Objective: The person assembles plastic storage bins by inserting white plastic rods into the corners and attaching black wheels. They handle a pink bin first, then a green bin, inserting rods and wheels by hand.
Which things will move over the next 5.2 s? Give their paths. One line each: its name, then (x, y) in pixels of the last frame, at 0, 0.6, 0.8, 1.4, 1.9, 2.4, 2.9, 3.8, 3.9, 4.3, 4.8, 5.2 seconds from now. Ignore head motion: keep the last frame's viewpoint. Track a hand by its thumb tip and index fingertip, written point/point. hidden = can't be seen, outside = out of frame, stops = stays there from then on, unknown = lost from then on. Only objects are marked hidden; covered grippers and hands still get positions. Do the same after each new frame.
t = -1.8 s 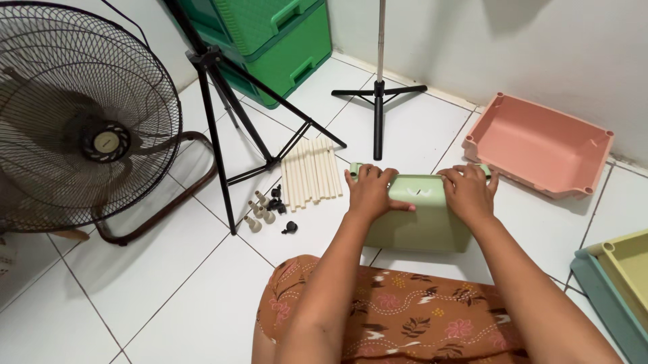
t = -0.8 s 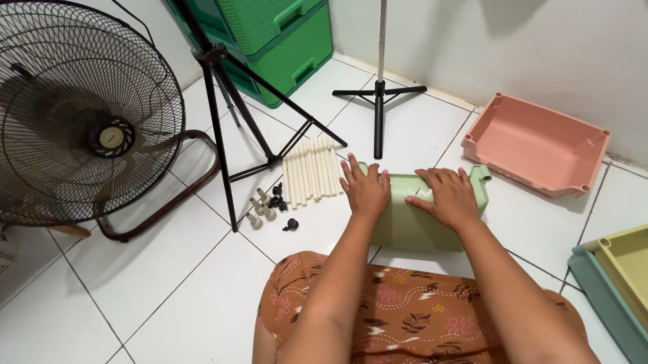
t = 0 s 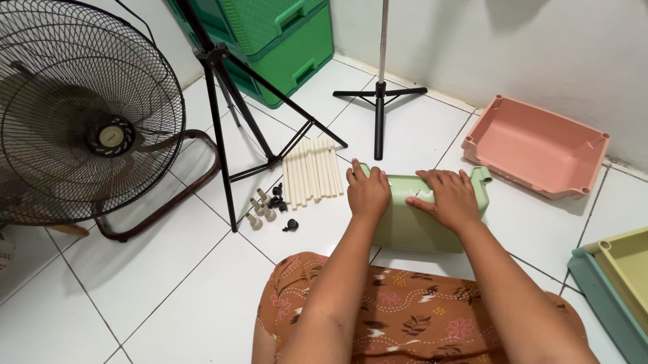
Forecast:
cream plastic leg connector: (269, 213) (269, 213) (269, 213) (269, 213) hidden hidden hidden (357, 179) (358, 179) hidden hidden hidden
left hand: (383, 174)/(377, 173) (386, 176)/(379, 168) (380, 175)/(373, 163) (295, 207)/(292, 200) (272, 210)/(271, 206) (278, 215)/(278, 210) (294, 192)/(288, 183) (365, 174)/(359, 175) (365, 176)/(358, 176) (367, 175)/(359, 175) (366, 173)/(355, 171) (364, 174)/(358, 164)
right hand: (407, 201)/(421, 172) (385, 208)/(387, 165) (383, 210)/(381, 166) (375, 212)/(387, 171) (376, 210)/(388, 168) (376, 215)/(388, 170) (375, 216)/(387, 170) (374, 216)/(374, 176) (374, 216)/(374, 176) (374, 216)/(372, 176) (372, 214)/(381, 171) (361, 212)/(389, 179)

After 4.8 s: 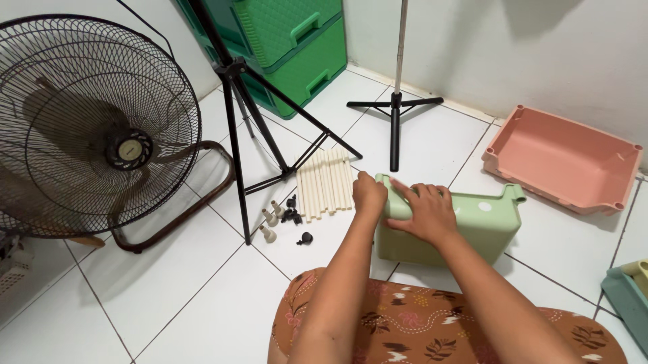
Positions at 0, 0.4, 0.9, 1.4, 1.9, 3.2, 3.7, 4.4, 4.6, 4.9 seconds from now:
left hand: (380, 183)/(368, 180) (377, 184)/(370, 173) (384, 176)/(376, 173) (382, 171)/(377, 179) (386, 170)/(384, 169) (384, 205)/(370, 174) (382, 213)/(371, 178) stops
right hand: (387, 226)/(395, 182) (375, 223)/(403, 190) (376, 222)/(403, 193) (382, 215)/(401, 192) (378, 214)/(398, 187) (382, 214)/(397, 184) (382, 216)/(399, 186) (382, 213)/(402, 188) stops

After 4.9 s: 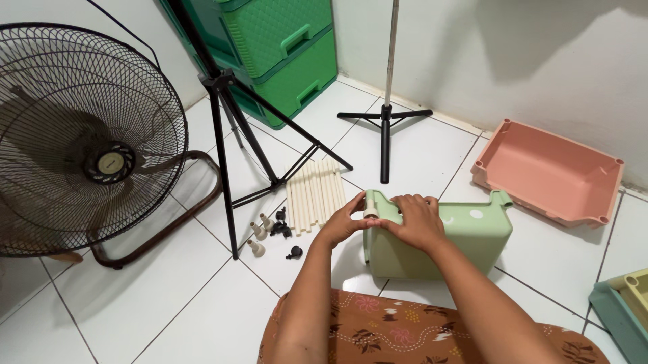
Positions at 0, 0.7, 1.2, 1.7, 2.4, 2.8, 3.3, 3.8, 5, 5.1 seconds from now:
light green plastic bin: (437, 238) (423, 225) (414, 214) (415, 224) (412, 225) (411, 220) (408, 220) (416, 225) stops
cream plastic leg connector: (371, 210) (400, 189) (469, 173) (475, 195) (475, 191) (476, 189) (474, 187) (480, 190) stops
cream plastic leg connector: (256, 248) (256, 248) (256, 248) (256, 248) (256, 248) (256, 248) (276, 237) (298, 226) (372, 222) (373, 221)
left hand: (376, 224)/(365, 191) (373, 199)/(359, 179) (372, 171)/(371, 179) (382, 176)/(377, 181) (326, 189)/(329, 190) (290, 231)/(290, 226) (265, 243)/(261, 235) (290, 216)/(284, 212) (371, 191)/(361, 193) (370, 189)/(360, 191)
right hand: (376, 223)/(394, 200) (408, 200)/(416, 179) (480, 182)/(483, 159) (375, 220)/(384, 171) (371, 214)/(370, 179) (375, 210)/(374, 176) (377, 208)/(374, 175) (373, 208)/(369, 183) (381, 196)/(372, 184) (384, 202)/(372, 184)

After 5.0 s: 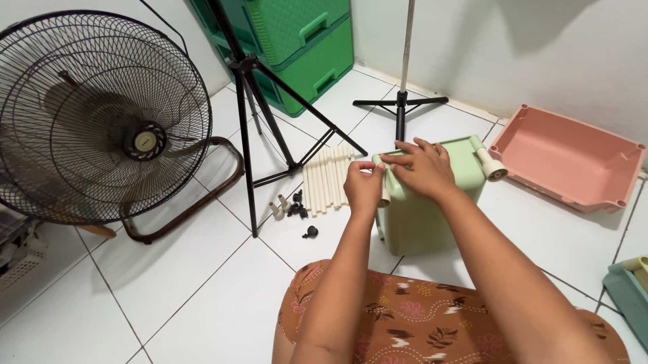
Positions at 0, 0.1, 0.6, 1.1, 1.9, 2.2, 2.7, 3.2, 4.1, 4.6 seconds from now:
cream plastic leg connector: (383, 194) (384, 193) (383, 185) (383, 179) (385, 180) (387, 180) (385, 177) hidden hidden hidden
left hand: (382, 165)/(373, 169) (381, 164)/(372, 166) (380, 158)/(372, 159) (386, 193)/(374, 160) (392, 199)/(372, 151) (393, 197)/(374, 151) (390, 183)/(374, 149) (386, 146)/(382, 139) (381, 144)/(387, 148) (380, 146)/(387, 148)
right hand: (392, 170)/(384, 159) (395, 176)/(384, 160) (387, 205)/(383, 160) (389, 201)/(382, 159) (397, 199)/(385, 161) (396, 198)/(386, 161) (395, 196)/(387, 159) (390, 196)/(392, 149) (392, 193)/(397, 140) (394, 192)/(393, 147)

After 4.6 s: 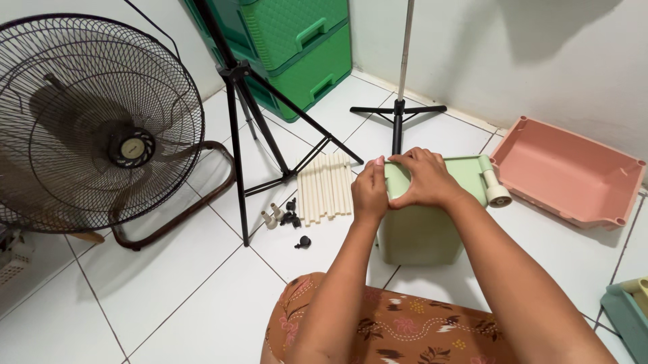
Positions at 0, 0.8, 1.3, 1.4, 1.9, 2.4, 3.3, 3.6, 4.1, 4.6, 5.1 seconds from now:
light green plastic bin: (427, 208) (429, 211) (430, 202) (430, 200) (423, 202) (408, 220) (428, 214) (419, 213) (417, 214) (416, 208) (417, 206)
cream plastic leg connector: (496, 191) (499, 197) (497, 213) (496, 216) (494, 232) (484, 246) (468, 269) (443, 268) (437, 269) (426, 262) (429, 260)
cream plastic leg connector: hidden hidden (425, 176) (441, 175) (500, 170) (454, 208) (385, 266) (377, 262) (363, 257) (358, 248) (359, 247)
cream plastic leg connector: (269, 220) (269, 220) (269, 220) (269, 220) (269, 220) (269, 220) (269, 220) (269, 220) (269, 220) (281, 213) (295, 204)
left hand: (378, 159)/(386, 160) (379, 163)/(385, 161) (370, 180)/(366, 174) (368, 180)/(364, 173) (371, 175)/(365, 180) (423, 165)/(421, 153) (396, 159)/(384, 155) (383, 157)/(378, 152) (344, 176)/(341, 170) (286, 215)/(280, 207) (279, 224)/(272, 218)
right hand: (392, 206)/(392, 160) (391, 209)/(398, 159) (431, 199)/(443, 143) (444, 197)/(456, 142) (503, 182)/(502, 154) (419, 220)/(428, 164) (455, 182)/(479, 148) (431, 182)/(428, 163) (396, 175)/(399, 153) stops

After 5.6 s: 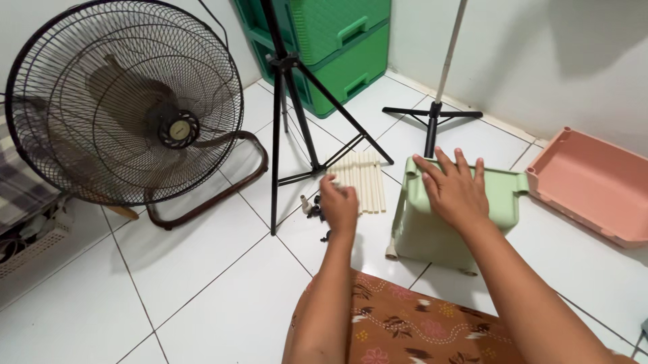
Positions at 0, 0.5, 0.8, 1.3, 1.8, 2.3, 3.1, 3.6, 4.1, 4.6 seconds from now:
cream plastic leg connector: (339, 189) (400, 186) (408, 197) (409, 199) (410, 199) hidden hidden hidden (411, 192) (408, 191)
left hand: (344, 188)/(334, 177) (406, 176)/(402, 166) (411, 180)/(404, 172) (413, 177)/(405, 175) (412, 175)/(403, 174) (407, 167)/(403, 168) (413, 167)/(422, 160) (411, 162)/(415, 160) (407, 165)/(414, 161) (404, 167)/(414, 160)
right hand: (425, 177)/(416, 158) (422, 180)/(413, 161) (421, 180)/(413, 161) (421, 181)/(412, 162) (422, 183)/(413, 164) (409, 221)/(414, 167) (411, 215)/(425, 162) (411, 211)/(423, 163) (408, 212)/(426, 159) (405, 209)/(435, 155)

